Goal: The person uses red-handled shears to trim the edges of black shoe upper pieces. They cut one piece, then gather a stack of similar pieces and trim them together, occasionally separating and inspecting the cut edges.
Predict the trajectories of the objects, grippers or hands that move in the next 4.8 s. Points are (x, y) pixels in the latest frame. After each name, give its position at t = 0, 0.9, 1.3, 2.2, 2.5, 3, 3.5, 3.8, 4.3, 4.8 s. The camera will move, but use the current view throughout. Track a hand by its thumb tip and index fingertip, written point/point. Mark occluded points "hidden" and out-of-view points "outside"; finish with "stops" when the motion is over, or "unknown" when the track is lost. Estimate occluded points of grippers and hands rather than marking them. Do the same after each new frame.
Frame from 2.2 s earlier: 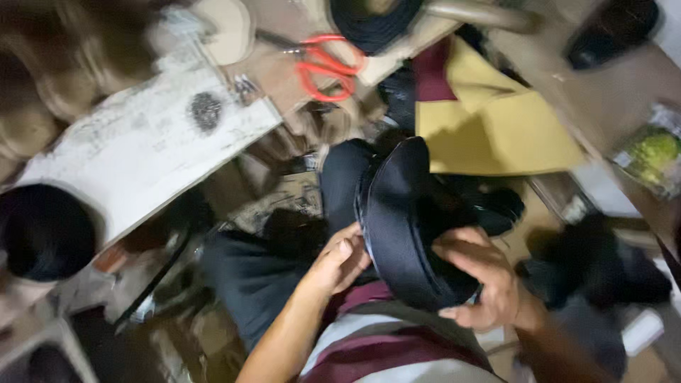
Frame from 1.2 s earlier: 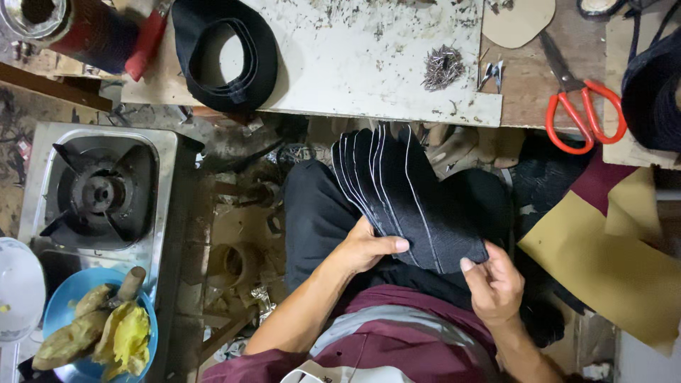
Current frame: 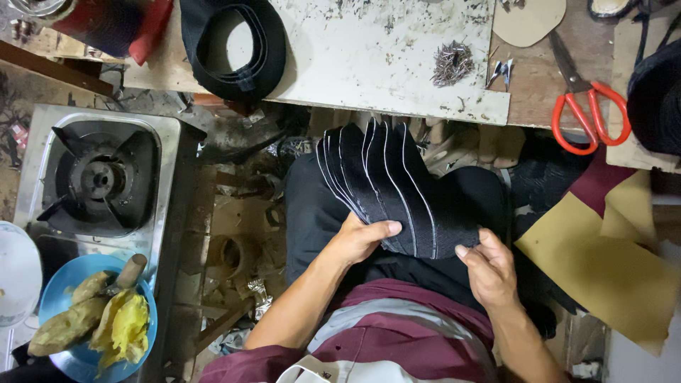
stack of black shoe uppers: (392, 194) (371, 188) (340, 185) (353, 184) (336, 188) (349, 183) (350, 181) (352, 183) (355, 184) (350, 187)
black shoe upper: hidden hidden (474, 87) (380, 49) stops
black shoe upper: hidden hidden (548, 95) (555, 19) (555, 19) (585, 17) (654, 51) (654, 40) outside (562, 20)
left hand: (395, 229)/(403, 201) (381, 224)/(383, 194) (362, 215)/(376, 187) (370, 211)/(382, 188) (353, 210)/(364, 189) (368, 203)/(380, 184) (366, 202)/(376, 181) (367, 203)/(375, 183) stops
right hand: (460, 251)/(458, 227) (443, 259)/(446, 237) (541, 204)/(563, 193) (382, 119)/(381, 89) (501, 104)/(527, 65) (593, 106)/(615, 102) outside outside outside (552, 100)/(550, 67)

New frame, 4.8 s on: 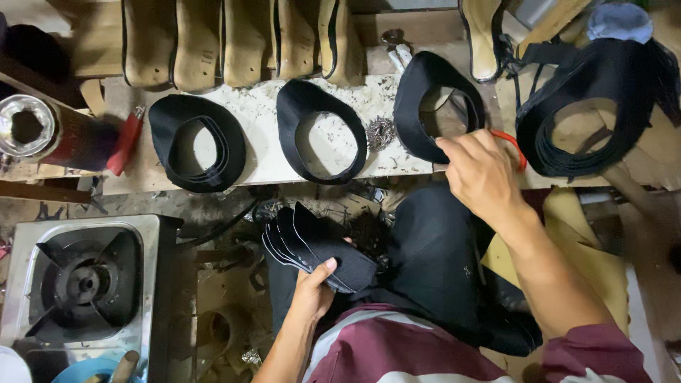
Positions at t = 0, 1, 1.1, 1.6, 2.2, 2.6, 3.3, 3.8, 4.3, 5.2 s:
stack of black shoe uppers: (317, 248) (324, 243) (322, 245) (311, 249) (310, 251) (298, 255) (304, 255) (311, 255) (311, 243) (328, 216)
black shoe upper: (320, 131) (320, 131) (320, 131) (320, 131) (320, 131) (320, 131) (331, 182) (343, 190) (391, 200) (462, 105)
black shoe upper: (438, 106) (444, 108) (447, 96) (439, 102) (377, 60) (325, 141) stops
left hand: (334, 263)/(341, 241) (340, 259)/(347, 240) (337, 259)/(344, 241) (325, 260)/(336, 241) (323, 262)/(333, 244) (313, 267)/(322, 247) (322, 267)/(325, 248) (328, 268)/(336, 251) (319, 256)/(325, 236) (335, 221)/(344, 199)
right hand: (450, 158)/(441, 138) (456, 184)/(449, 172) (454, 172)/(450, 157) (452, 153)/(458, 144) (391, 113)/(395, 106) (329, 195)/(323, 174) (343, 249)/(343, 244) (359, 256)/(356, 249) (423, 227)/(411, 210) (460, 152)/(458, 138)

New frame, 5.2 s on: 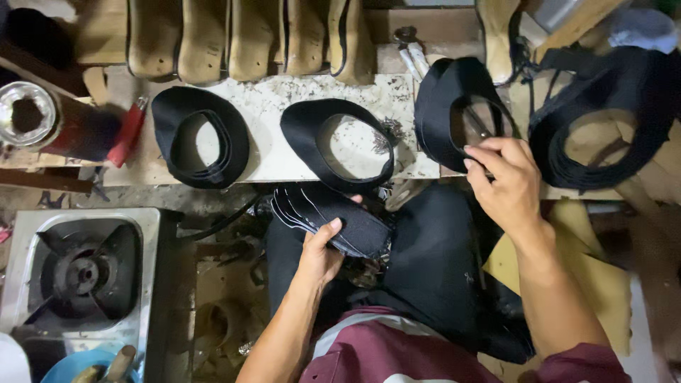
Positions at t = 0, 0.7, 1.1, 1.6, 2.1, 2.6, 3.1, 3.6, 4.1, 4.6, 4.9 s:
stack of black shoe uppers: (332, 218) (316, 239) (313, 237) (253, 263) (244, 269) (260, 264) (255, 265) (267, 261) (280, 249) (272, 249) (257, 255)
black shoe upper: (476, 112) (451, 111) stops
black shoe upper: hidden hidden (343, 230) (355, 190) (418, 126) (335, 141) (333, 132) (323, 73) (330, 77) stops
left hand: (339, 224)/(349, 201) (336, 269)/(340, 241) (315, 267)/(313, 240) (245, 286)/(239, 255) (236, 290)/(232, 261) (252, 284)/(248, 257) (250, 285)/(247, 257) (279, 278)/(277, 253) (311, 278)/(309, 258) (286, 268)/(290, 244) (284, 267)/(280, 244)
right hand: (470, 159)/(470, 145) (379, 262)/(380, 242) (386, 251)/(383, 235) (405, 177)/(396, 163) (440, 232)/(435, 206) (374, 190)/(366, 179) (360, 170)/(358, 159) (329, 146)/(325, 122) (343, 267)/(337, 251) (336, 267)/(336, 248) (332, 278)/(333, 264)

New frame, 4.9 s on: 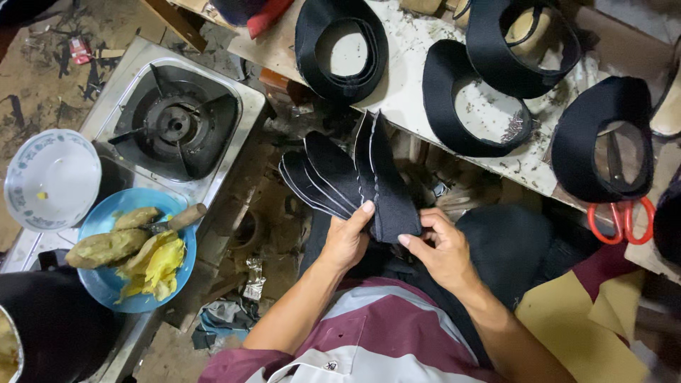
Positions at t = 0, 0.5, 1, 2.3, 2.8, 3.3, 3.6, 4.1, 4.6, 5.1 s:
stack of black shoe uppers: (346, 183) (326, 182) (355, 196) (327, 193) (323, 187) (355, 186) (350, 183) (295, 183) (312, 187) (359, 197)
small bunch of black shoe uppers: (385, 179) (490, 161) (556, 28) (547, 44) (547, 44) (547, 44) (547, 44) (547, 44) (547, 44) hidden
small bunch of black shoe uppers: hidden hidden hidden (434, 144) (436, 163) (375, 184) (374, 183) (442, 162) (548, 131) (530, 54)
left hand: (370, 206)/(370, 184) (330, 194)/(337, 169) (371, 229)/(377, 189) (334, 210)/(330, 169) (337, 213)/(334, 169) (364, 216)/(371, 195) (351, 209)/(370, 194) (273, 184)/(296, 157) (299, 187)/(324, 164) (379, 229)/(373, 179)
right hand: (404, 238)/(411, 226) (510, 248)/(528, 235) (526, 81)/(535, 62) (514, 174)/(505, 173) (517, 190)/(509, 177) (410, 231)/(410, 213) (404, 234)/(409, 224) (521, 213)/(495, 199) (573, 222)/(586, 187) (515, 120)/(533, 94)

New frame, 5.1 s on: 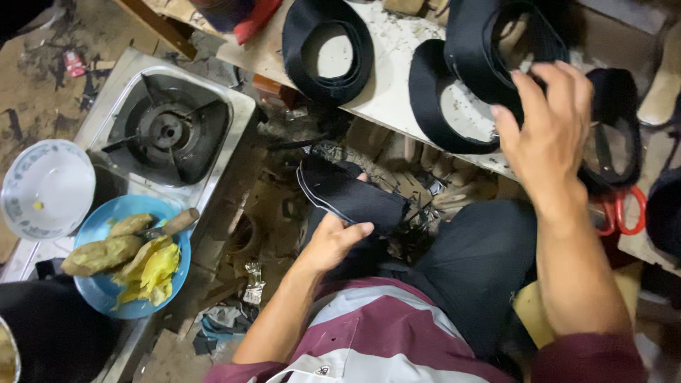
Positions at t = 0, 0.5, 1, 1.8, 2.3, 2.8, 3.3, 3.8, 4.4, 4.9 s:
stack of black shoe uppers: (349, 196) (372, 191) (394, 220) (391, 223) (388, 224) (391, 190) (387, 180) (337, 169) (320, 186) (330, 161)
black shoe upper: hidden hidden hidden hidden hidden hidden (404, 180) (495, 144) (475, 156) (459, 170)
left hand: (369, 227)/(363, 178) (393, 240)/(401, 219) (373, 213)/(383, 211) (368, 195)/(376, 201) (357, 187)/(381, 188) (378, 219)/(389, 193) (376, 233)/(385, 212) (304, 193)/(308, 202) (314, 190)/(334, 178) (320, 193)/(322, 196)
right hand: (497, 114)/(513, 88) (420, 234)/(418, 208) (415, 203)/(411, 183) (411, 199)/(410, 192) (411, 223)/(405, 216) (426, 239)/(419, 223) (445, 237)/(442, 219) (493, 248)/(498, 229) (483, 246)/(491, 230) (469, 257)/(471, 236)

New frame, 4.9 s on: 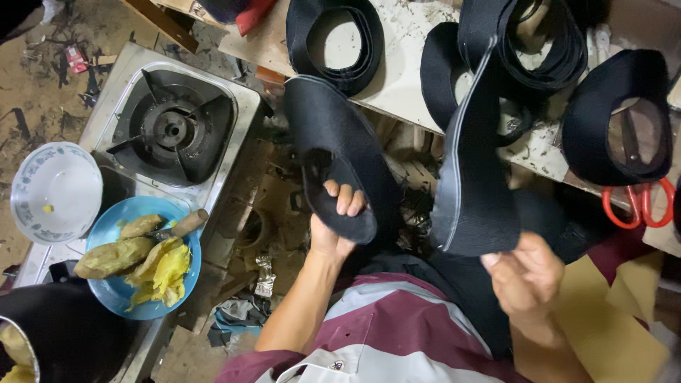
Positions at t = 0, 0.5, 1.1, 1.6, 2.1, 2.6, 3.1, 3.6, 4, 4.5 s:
stack of black shoe uppers: (340, 157) (369, 184) (389, 192) (392, 197) (417, 222) (395, 197) (396, 204) (404, 216) (388, 226) (385, 191)
black shoe upper: (477, 165) (390, 181) hidden hidden hidden hidden hidden hidden hidden hidden
left hand: (330, 191)/(333, 194) (386, 233)/(398, 213) (346, 195)/(367, 185) (362, 203)/(374, 187) (341, 183)/(337, 157) (355, 190)/(367, 177) (361, 202)/(365, 175) (365, 206)/(368, 179) (345, 201)/(345, 172) (347, 203)/(374, 197)
right hand: (487, 256)/(490, 234) (433, 242)/(434, 223) (432, 262)/(419, 255) (435, 265)/(420, 249) (482, 232)/(465, 227) (476, 215)/(456, 197) (444, 225)/(448, 203) (456, 232)/(452, 206) (470, 256)/(443, 222) (428, 243)/(424, 231)

